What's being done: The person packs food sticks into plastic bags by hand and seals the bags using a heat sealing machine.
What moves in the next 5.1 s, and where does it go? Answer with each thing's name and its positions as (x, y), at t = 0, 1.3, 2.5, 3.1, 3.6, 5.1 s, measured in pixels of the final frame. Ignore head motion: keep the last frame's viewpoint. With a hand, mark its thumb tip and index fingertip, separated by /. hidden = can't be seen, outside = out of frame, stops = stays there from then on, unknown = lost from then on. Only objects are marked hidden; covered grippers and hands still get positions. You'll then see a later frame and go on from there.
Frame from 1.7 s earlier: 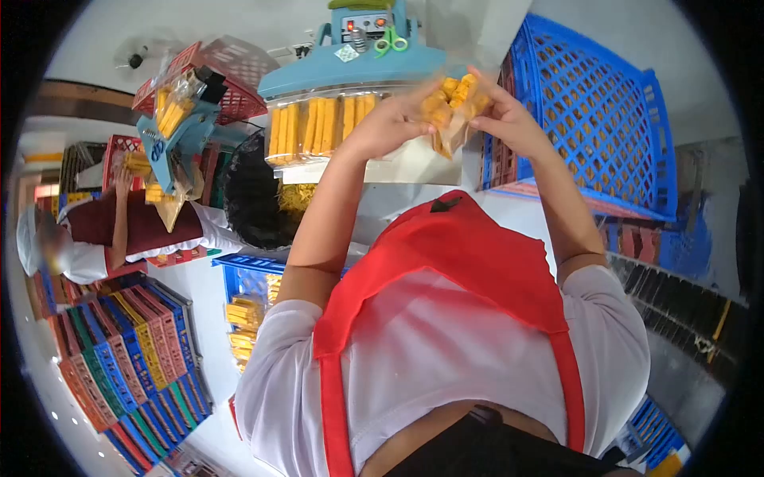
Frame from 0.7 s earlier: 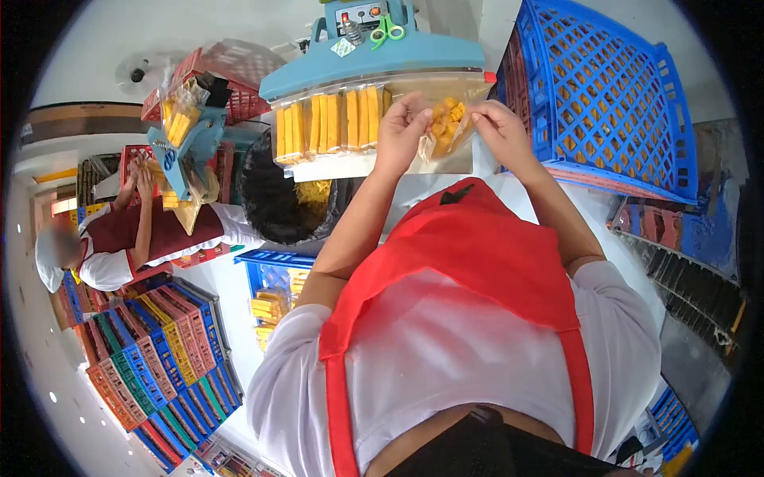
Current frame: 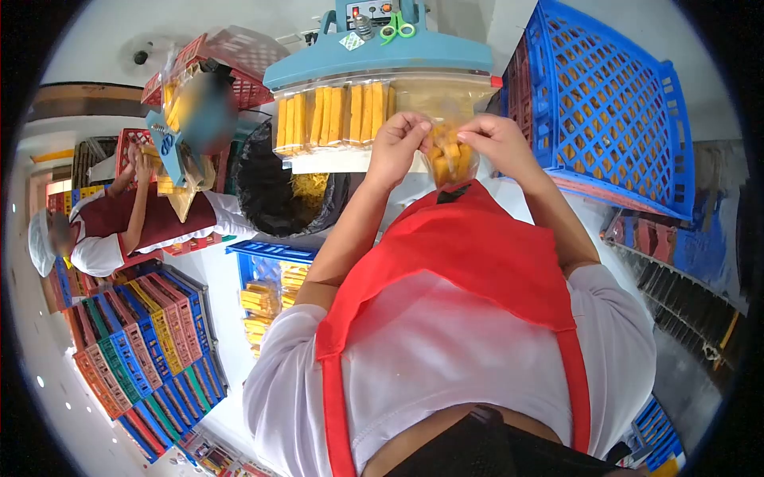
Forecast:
clear plastic bag of yellow food sticks: (450, 155) (448, 151) (447, 151) (441, 160) (442, 161) (452, 122)
left hand: (423, 124)/(425, 125) (431, 124)/(428, 106) (442, 119)/(448, 109) (430, 132)/(437, 116) (424, 134)/(426, 128) (445, 91)/(441, 85)
right hand: (464, 138)/(464, 139) (467, 127)/(464, 125) (460, 104)/(461, 88) (442, 128)/(439, 129) (445, 124)/(443, 127) (470, 86)/(467, 82)

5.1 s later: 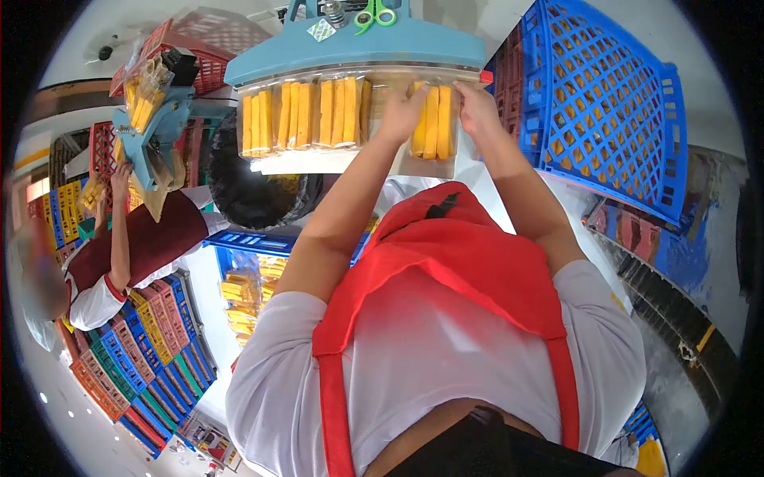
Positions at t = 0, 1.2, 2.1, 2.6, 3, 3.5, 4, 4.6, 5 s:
clear plastic bag of yellow food sticks: (433, 120) (391, 108) stops
clear plastic bag of yellow food sticks: hidden hidden (331, 267) (331, 267) (331, 267) (335, 267) (269, 292) (180, 240) (164, 249)
left hand: (428, 89)/(423, 80) (377, 153)/(378, 128) (322, 286)/(322, 284) (340, 262)/(347, 270) (324, 265)/(323, 270) (319, 263)/(327, 265) (273, 312)/(276, 310) (184, 300)/(187, 297) (198, 262)/(139, 294)
right hand: (456, 81)/(453, 76) (404, 86)/(415, 76) (403, 82)/(399, 80) (375, 120)/(380, 124) (335, 149)/(341, 151) (318, 167)/(319, 170) (261, 225)/(259, 217) (201, 193)/(209, 218) (202, 181)/(195, 193)

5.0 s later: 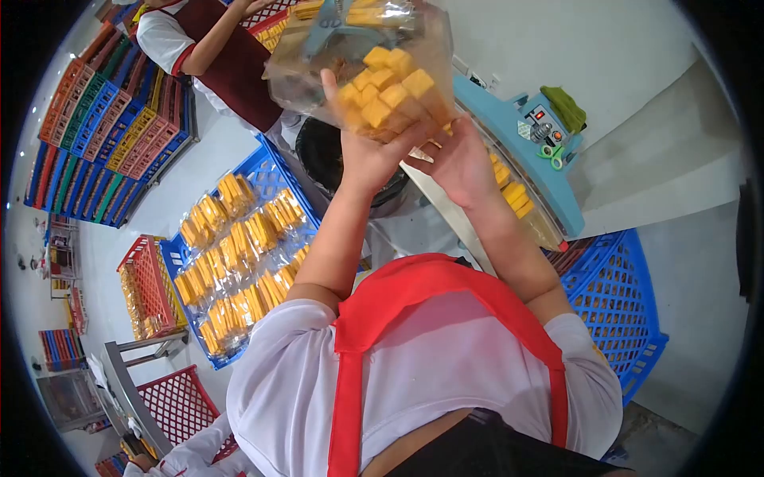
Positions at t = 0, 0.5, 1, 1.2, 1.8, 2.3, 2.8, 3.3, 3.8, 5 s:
clear plastic bag of yellow food sticks: (388, 93) (434, 154) (439, 143) (416, 119) (404, 110) (411, 97) (408, 117) (415, 92) (394, 103) (404, 106)
left hand: (429, 134)/(332, 74) (430, 174)/(371, 88) (432, 173)/(380, 95) (427, 164)/(385, 83) (400, 121)/(382, 59) (388, 107)/(407, 79) (386, 100)/(420, 96) (324, 98)/(389, 70) (366, 96)/(380, 73) (340, 100)/(389, 77)
right hand: (466, 114)/(433, 107) (464, 122)/(438, 111) (462, 137)/(431, 118) (463, 134)/(421, 134) (469, 123)/(424, 119) (471, 119)/(456, 99) (490, 107)/(483, 86) (511, 99)/(505, 101) (440, 144)/(440, 110) (417, 165)/(399, 138)

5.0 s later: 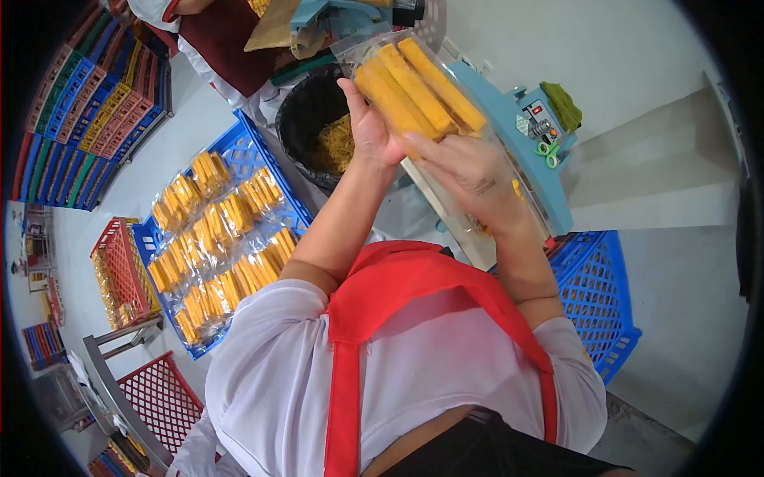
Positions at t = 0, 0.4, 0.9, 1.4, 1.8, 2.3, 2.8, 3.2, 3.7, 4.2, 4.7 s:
clear plastic bag of yellow food sticks: (418, 95) (418, 98) (417, 101) (406, 104) (398, 102) (422, 82) (452, 113) (437, 97) (436, 100) (420, 105) (436, 105)
left hand: (343, 81)/(400, 60) (352, 87)/(401, 65) (350, 90)/(403, 64) (333, 91)/(393, 62) (335, 92)/(398, 66) (374, 82)/(415, 69) (448, 143)/(423, 75) (439, 110)/(424, 65) (406, 76)/(452, 82) (396, 87)/(442, 93) (413, 85)/(460, 89)
right hand: (431, 164)/(416, 135) (450, 142)/(456, 110) (438, 156)/(443, 127) (446, 152)/(466, 120) (428, 171)/(443, 130) (431, 122)/(438, 109) (444, 49)/(447, 50) (456, 27)/outside (403, 35)/(414, 53) (390, 50)/(409, 70) (413, 43)/(427, 49)

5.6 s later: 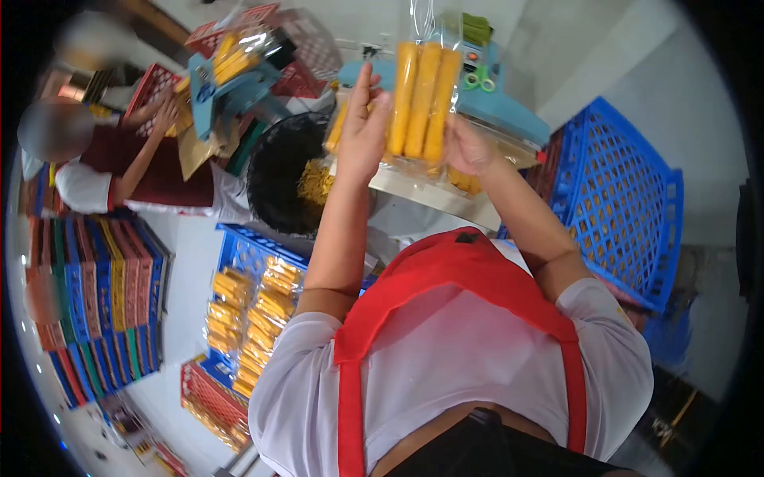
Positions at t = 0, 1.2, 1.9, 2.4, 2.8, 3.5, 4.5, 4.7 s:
clear plastic bag of yellow food sticks: (424, 98) (554, 129) (537, 86) (539, 89) (550, 102) (545, 94) (561, 108) (564, 115)
left hand: (391, 98)/(373, 68) (535, 139)/(546, 114) (517, 66)/(516, 60) (519, 61)/(520, 60) (543, 56)/(543, 58) (541, 48)/(528, 38) (549, 82)/(554, 82) (546, 86)/(554, 88)
right hand: (445, 110)/(414, 103) (568, 148)/(573, 109) (562, 84)/(558, 71) (562, 78)/(556, 77) (567, 66)/(561, 66) (569, 60)/(564, 59) (576, 85)/(569, 80) (588, 91)/(583, 87)

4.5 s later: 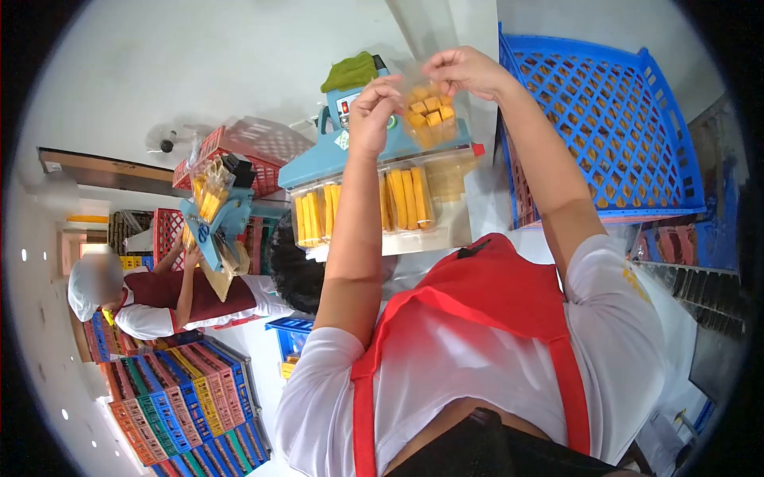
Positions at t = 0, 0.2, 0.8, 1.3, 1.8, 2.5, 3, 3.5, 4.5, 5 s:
clear plastic bag of yellow food sticks: (430, 111) (432, 119) (431, 113) (432, 116) (430, 114) (443, 127) (481, 202) (488, 205) (482, 206) (484, 210)
left hand: (396, 101)/(399, 98) (396, 107)/(402, 103) (400, 79)/(398, 77) (397, 94)/(394, 96) (414, 85)/(419, 76) (417, 91)/(423, 76) (471, 167)/(476, 161) (474, 168)/(483, 168) (470, 163)/(473, 156) (468, 170)/(467, 164)
right hand: (432, 74)/(426, 73) (439, 74)/(434, 73) (431, 69)/(428, 42) (432, 70)/(433, 51) (425, 76)/(418, 70) (442, 82)/(442, 87) (490, 161)/(486, 165) (501, 166)/(498, 171) (487, 162)/(487, 149) (495, 164)/(496, 158)

